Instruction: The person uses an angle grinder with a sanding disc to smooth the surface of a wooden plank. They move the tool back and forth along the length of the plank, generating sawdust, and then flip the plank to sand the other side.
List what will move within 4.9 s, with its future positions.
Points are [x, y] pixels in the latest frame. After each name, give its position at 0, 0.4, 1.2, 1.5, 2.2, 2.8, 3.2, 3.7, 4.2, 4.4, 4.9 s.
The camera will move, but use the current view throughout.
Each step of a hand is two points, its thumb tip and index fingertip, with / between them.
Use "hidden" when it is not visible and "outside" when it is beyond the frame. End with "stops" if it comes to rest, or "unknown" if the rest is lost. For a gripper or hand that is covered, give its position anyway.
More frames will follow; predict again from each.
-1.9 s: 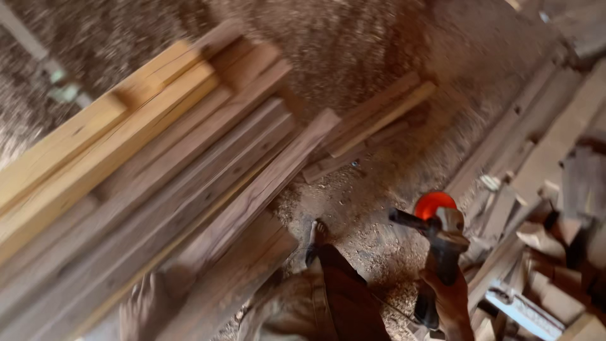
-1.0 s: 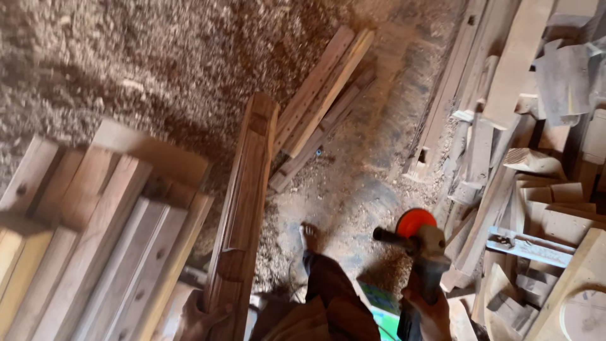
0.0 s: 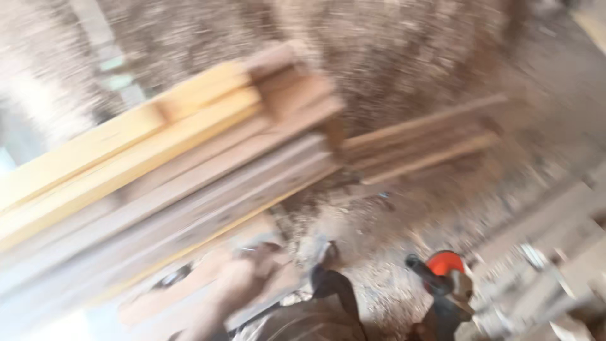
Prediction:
angle grinder with orange sanding disc: [451, 305] [396, 244] [468, 282] [484, 288] [216, 284] outside [125, 327] [197, 303] outside [111, 339] [210, 288]
yellow notched plank with one brown face: [80, 175] [80, 175] [211, 294] [201, 290] [170, 286] stops
left hand: [273, 264]/[276, 247] [63, 192]/outside [180, 338]/[164, 283] [220, 302]/[198, 258] outside/[185, 332] outside outside [185, 335]/outside outside outside [193, 320]/[184, 330]
right hand: [402, 315]/[404, 308] [372, 270]/[378, 260] [404, 290]/[412, 280] [423, 299]/[433, 286] [242, 317]/[246, 276] outside/[126, 327] outside/[157, 311] [203, 325]/[226, 294] outside/[128, 326] outside/[142, 323] [223, 307]/[247, 281]

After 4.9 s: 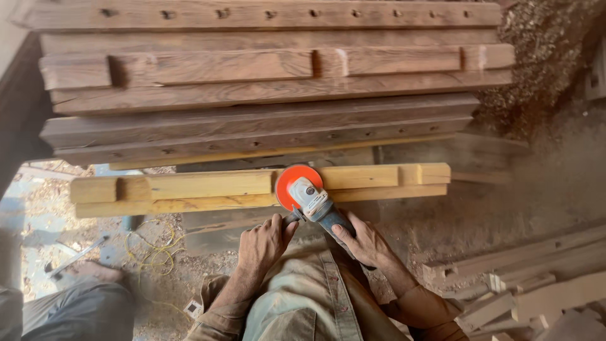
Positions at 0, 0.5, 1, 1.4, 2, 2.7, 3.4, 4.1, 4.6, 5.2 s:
angle grinder with orange sanding disc: [317, 206] [407, 198] [319, 205] [379, 209] [391, 198] [434, 224] [304, 239] [445, 234] [327, 227] [367, 227]
left hand: [295, 225]/[277, 230] [385, 209]/[363, 208] [305, 226]/[287, 229] [360, 224]/[341, 227] [368, 208]/[351, 205] [409, 227]/[389, 218] [294, 261]/[282, 266] [420, 237]/[407, 224] [318, 250]/[303, 251] [349, 243]/[332, 241]
right hand: [335, 226]/[340, 216] [425, 223]/[415, 217] [346, 225]/[347, 218] [402, 231]/[398, 222] [410, 220]/[397, 222] [443, 247]/[438, 239] [335, 257]/[336, 241] [457, 255]/[449, 244] [361, 246]/[359, 228] [384, 241]/[383, 228]

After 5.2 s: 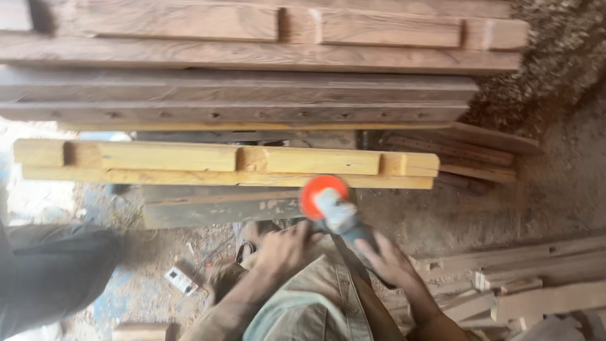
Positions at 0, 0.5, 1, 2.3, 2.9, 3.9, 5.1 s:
angle grinder with orange sanding disc: [342, 218] [195, 207] [182, 207] [110, 202] [125, 192] [271, 169] [83, 171]
yellow notched plank with one brown face: [235, 165] [235, 165] [235, 165] [235, 165] [235, 165] [285, 141] [237, 152]
left hand: [319, 233]/[303, 229] [188, 237]/[175, 247] [174, 237]/[162, 243] [105, 232]/[93, 241] [10, 179]/[25, 169] [17, 159]/[47, 165] [69, 202]/[66, 220]
right hand: [357, 234]/[360, 221] [213, 223]/[230, 200] [205, 226]/[221, 204] [129, 214]/[154, 195] [173, 253]/[176, 203] [284, 222]/[292, 176] [93, 191]/[132, 165]

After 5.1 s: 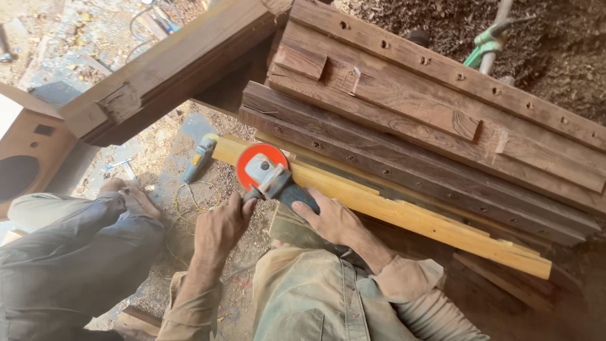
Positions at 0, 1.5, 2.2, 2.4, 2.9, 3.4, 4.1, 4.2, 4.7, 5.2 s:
angle grinder with orange sanding disc: [276, 182] [257, 173] [422, 252] [452, 266] [352, 214] [246, 165] [415, 249] [449, 269] [539, 304] [430, 243]
left hand: [252, 202]/[237, 213] [235, 192]/[216, 201] [398, 256]/[374, 250] [427, 266]/[403, 258] [332, 227]/[311, 227] [225, 184]/[207, 194] [393, 256]/[372, 252] [430, 272]/[407, 262] [517, 296]/[489, 279] [404, 253]/[385, 255]
right hand: [297, 205]/[310, 189] [283, 201]/[290, 185] [438, 289]/[429, 276] [468, 303]/[456, 287] [378, 248]/[374, 233] [272, 190]/[280, 177] [434, 287]/[429, 269] [468, 305]/[457, 285] [544, 338]/[522, 324] [475, 282]/[454, 261]

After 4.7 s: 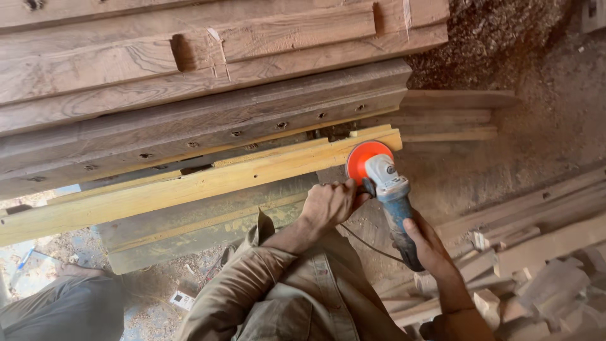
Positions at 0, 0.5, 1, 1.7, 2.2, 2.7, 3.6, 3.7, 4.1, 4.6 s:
angle grinder with orange sanding disc: [392, 189] [255, 199] [403, 174] [321, 211] [421, 190] [401, 176] [428, 173] [412, 177] [251, 198] [46, 241]
left hand: [364, 196]/[341, 192] [239, 223]/[223, 235] [379, 180]/[356, 177] [304, 228]/[286, 231] [394, 194]/[396, 184] [376, 180]/[356, 169] [403, 176]/[379, 171] [386, 184]/[364, 178] [234, 220]/[216, 226] [45, 270]/[41, 284]
right hand: [405, 220]/[395, 211] [294, 221]/[293, 199] [425, 204]/[408, 194] [356, 241]/[352, 215] [436, 222]/[423, 213] [416, 206]/[405, 193] [443, 204]/[428, 199] [427, 208]/[410, 207] [284, 220]/[289, 199] [72, 254]/[96, 219]

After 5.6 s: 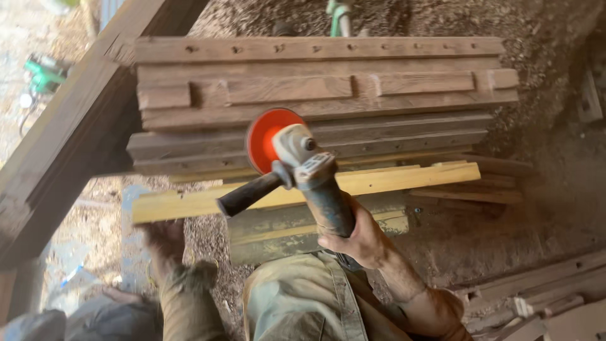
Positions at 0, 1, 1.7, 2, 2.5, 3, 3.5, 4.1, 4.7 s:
angle grinder with orange sanding disc: [314, 172] [476, 183] [357, 201] [274, 219] [187, 225] [158, 213] [195, 206] [312, 202] [360, 196]
yellow notched plank with one brown face: [308, 189] [294, 192] [308, 187] stops
left hand: [126, 221]/[149, 191] [297, 222]/[296, 201] [249, 230]/[246, 233] [252, 255]/[238, 251] [179, 258]/[162, 274] [151, 248]/[136, 265] [181, 233]/[165, 248] [291, 221]/[274, 231] [337, 207]/[317, 211]
right hand: [319, 241]/[319, 207] [448, 239]/[449, 217] [372, 258]/[370, 228] [305, 263]/[302, 226] [214, 236]/[227, 214] [182, 225]/[202, 204] [223, 216]/[240, 199] [341, 223]/[349, 211] [380, 219]/[373, 217]

